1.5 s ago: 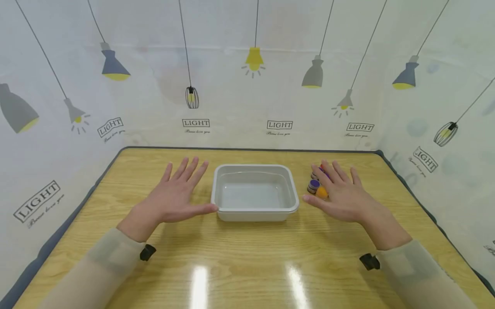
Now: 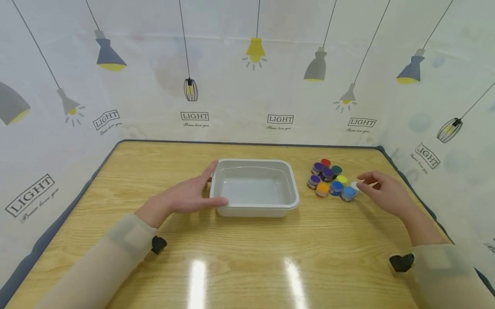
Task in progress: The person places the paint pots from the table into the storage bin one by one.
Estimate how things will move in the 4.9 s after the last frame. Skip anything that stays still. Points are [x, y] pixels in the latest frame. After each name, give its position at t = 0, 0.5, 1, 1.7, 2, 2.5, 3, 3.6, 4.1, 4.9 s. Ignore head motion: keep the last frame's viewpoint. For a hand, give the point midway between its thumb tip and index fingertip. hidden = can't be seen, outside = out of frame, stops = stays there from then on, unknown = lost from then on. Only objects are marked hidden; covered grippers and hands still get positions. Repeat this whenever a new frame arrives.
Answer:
white paint pot: [355, 186] [356, 187] [357, 188] [347, 171] [320, 166] [276, 163] [244, 172] [231, 185] [229, 184] [227, 182]
right hand: [352, 180] [349, 184] [350, 185] [342, 170] [317, 166] [276, 162] [244, 172] [232, 183] [231, 186] [227, 180]

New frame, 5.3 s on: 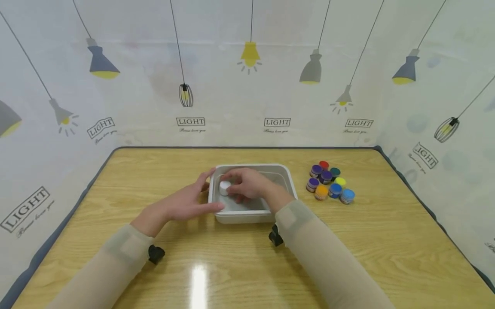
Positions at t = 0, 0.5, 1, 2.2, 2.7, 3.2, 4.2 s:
right hand: [226, 185] [226, 185] [229, 181] [338, 177] [344, 189] [343, 193] [338, 189]

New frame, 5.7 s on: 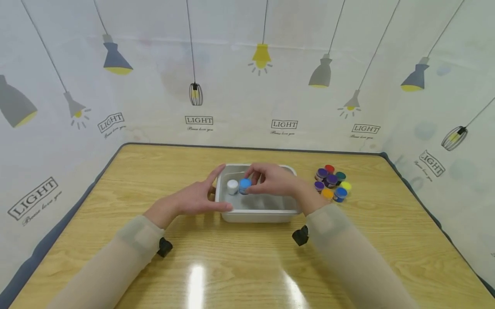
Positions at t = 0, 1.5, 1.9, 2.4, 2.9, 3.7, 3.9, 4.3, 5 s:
light blue paint pot: [245, 185] [233, 196] stops
right hand: [246, 184] [236, 188] [236, 188] [236, 188] [236, 188] [271, 175] [281, 174] [316, 182] [339, 192]

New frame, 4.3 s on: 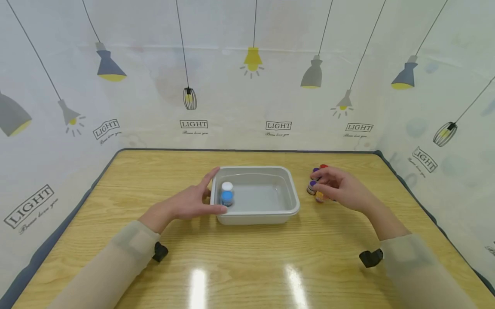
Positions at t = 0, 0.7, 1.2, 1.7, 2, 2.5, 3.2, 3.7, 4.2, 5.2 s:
dark blue paint pot: [335, 193] [335, 193] [336, 195] [337, 197] [337, 198] [337, 199] [337, 199] [331, 189] [289, 183] [231, 201]
right hand: [310, 182] [334, 191] [331, 194] [331, 193] [331, 194] [332, 194] [334, 194] [329, 187] [291, 183] [235, 198]

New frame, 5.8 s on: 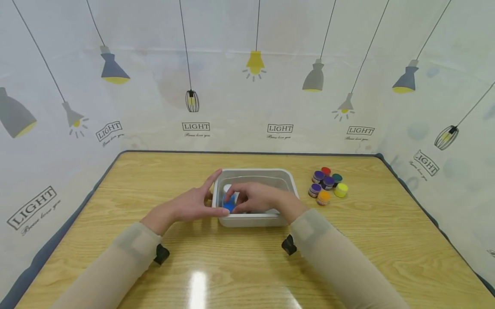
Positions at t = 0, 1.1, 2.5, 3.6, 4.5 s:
orange paint pot: [323, 197] [323, 197] [323, 197] [325, 198] [311, 192]
right hand: [231, 205] [252, 191] [327, 199] [320, 196] [308, 192]

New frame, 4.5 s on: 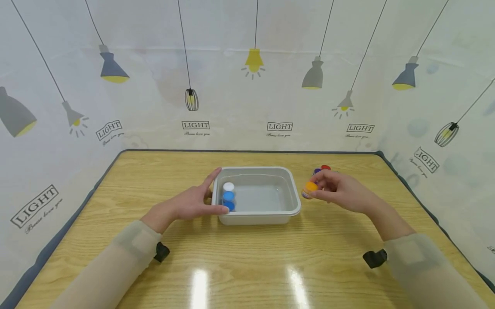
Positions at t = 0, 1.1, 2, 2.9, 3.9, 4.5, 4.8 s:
orange paint pot: [310, 190] [261, 184] [241, 187] stops
right hand: [308, 190] [262, 183] [242, 186] [242, 186] [260, 168] [311, 172] [329, 177]

